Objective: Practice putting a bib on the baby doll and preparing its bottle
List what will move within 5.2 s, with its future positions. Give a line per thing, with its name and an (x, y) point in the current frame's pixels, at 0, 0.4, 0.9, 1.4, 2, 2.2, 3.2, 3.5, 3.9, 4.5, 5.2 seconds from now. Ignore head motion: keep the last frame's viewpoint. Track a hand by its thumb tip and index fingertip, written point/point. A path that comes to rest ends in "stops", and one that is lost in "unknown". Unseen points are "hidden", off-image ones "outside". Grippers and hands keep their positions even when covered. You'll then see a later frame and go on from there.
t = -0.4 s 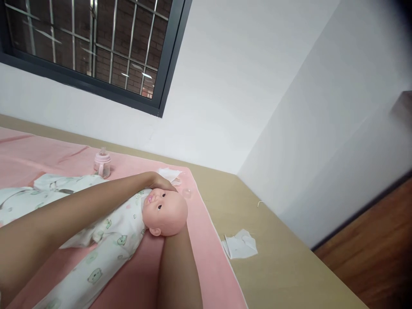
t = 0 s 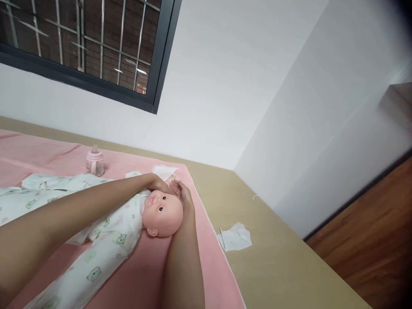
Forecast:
white tissue cloth: (164, 172) (164, 172) (164, 172) (167, 171) (129, 184) (122, 196) (119, 181) (138, 210) (141, 214) (140, 208) (142, 206)

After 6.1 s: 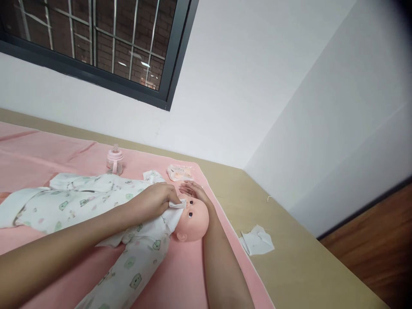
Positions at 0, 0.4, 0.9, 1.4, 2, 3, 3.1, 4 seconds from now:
white tissue cloth: (173, 215) (175, 213) (174, 209) (172, 218) (169, 223) (169, 215) stops
left hand: (163, 202)/(179, 213) (164, 199)/(173, 210) (167, 196)/(171, 206) (172, 208)/(162, 208) (175, 206)/(164, 208) (170, 197)/(170, 204) (169, 197)/(172, 204) (169, 202)/(178, 214)

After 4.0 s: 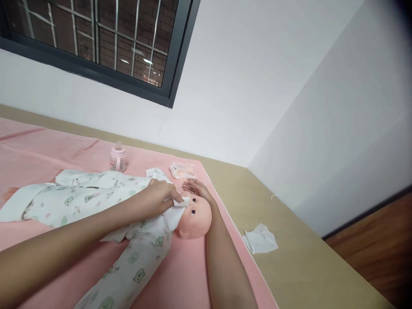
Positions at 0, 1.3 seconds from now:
white tissue cloth: (174, 213) (171, 188)
left hand: (172, 199)/(181, 211) (172, 178)/(177, 182)

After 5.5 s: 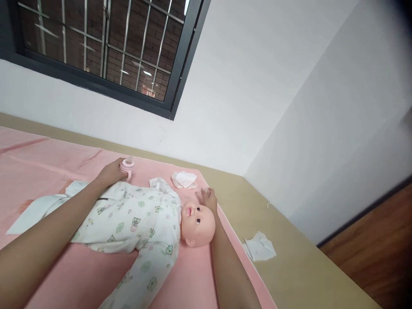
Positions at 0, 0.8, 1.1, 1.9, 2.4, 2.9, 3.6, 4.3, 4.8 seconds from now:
baby bottle with pink handles: (126, 169) (160, 177) (160, 180) (160, 182) (158, 182) (156, 183) (203, 184) (207, 193) (207, 193)
clear bottle cap: (204, 194) (194, 172) (191, 173) (178, 178) (177, 180) (175, 181) (212, 175) (215, 183) (215, 183)
left hand: (126, 173)/(128, 163) (159, 183)/(165, 170) (157, 186)/(169, 172) (158, 190)/(175, 172) (155, 191)/(169, 179) (153, 190)/(166, 176) (135, 171)/(136, 164) (116, 177)/(127, 176) (120, 180)/(123, 181)
right hand: (203, 189)/(205, 188) (190, 171)/(193, 165) (186, 172)/(191, 164) (171, 184)/(176, 168) (166, 188)/(175, 172) (164, 190)/(173, 172) (208, 177)/(214, 168) (213, 187)/(224, 181) (216, 189)/(227, 185)

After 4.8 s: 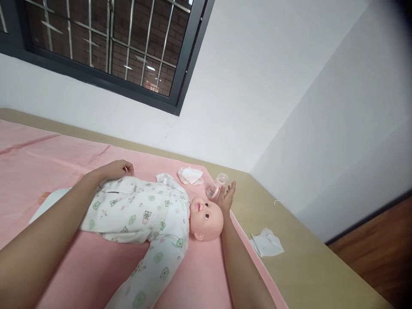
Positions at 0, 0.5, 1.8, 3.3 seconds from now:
left hand: (129, 176)/(132, 177) (132, 176)/(134, 173) (135, 171)/(136, 168) (131, 173)/(137, 172)
right hand: (223, 186)/(234, 181) (225, 186)/(234, 182) (224, 185)/(234, 183) (218, 180)/(228, 174)

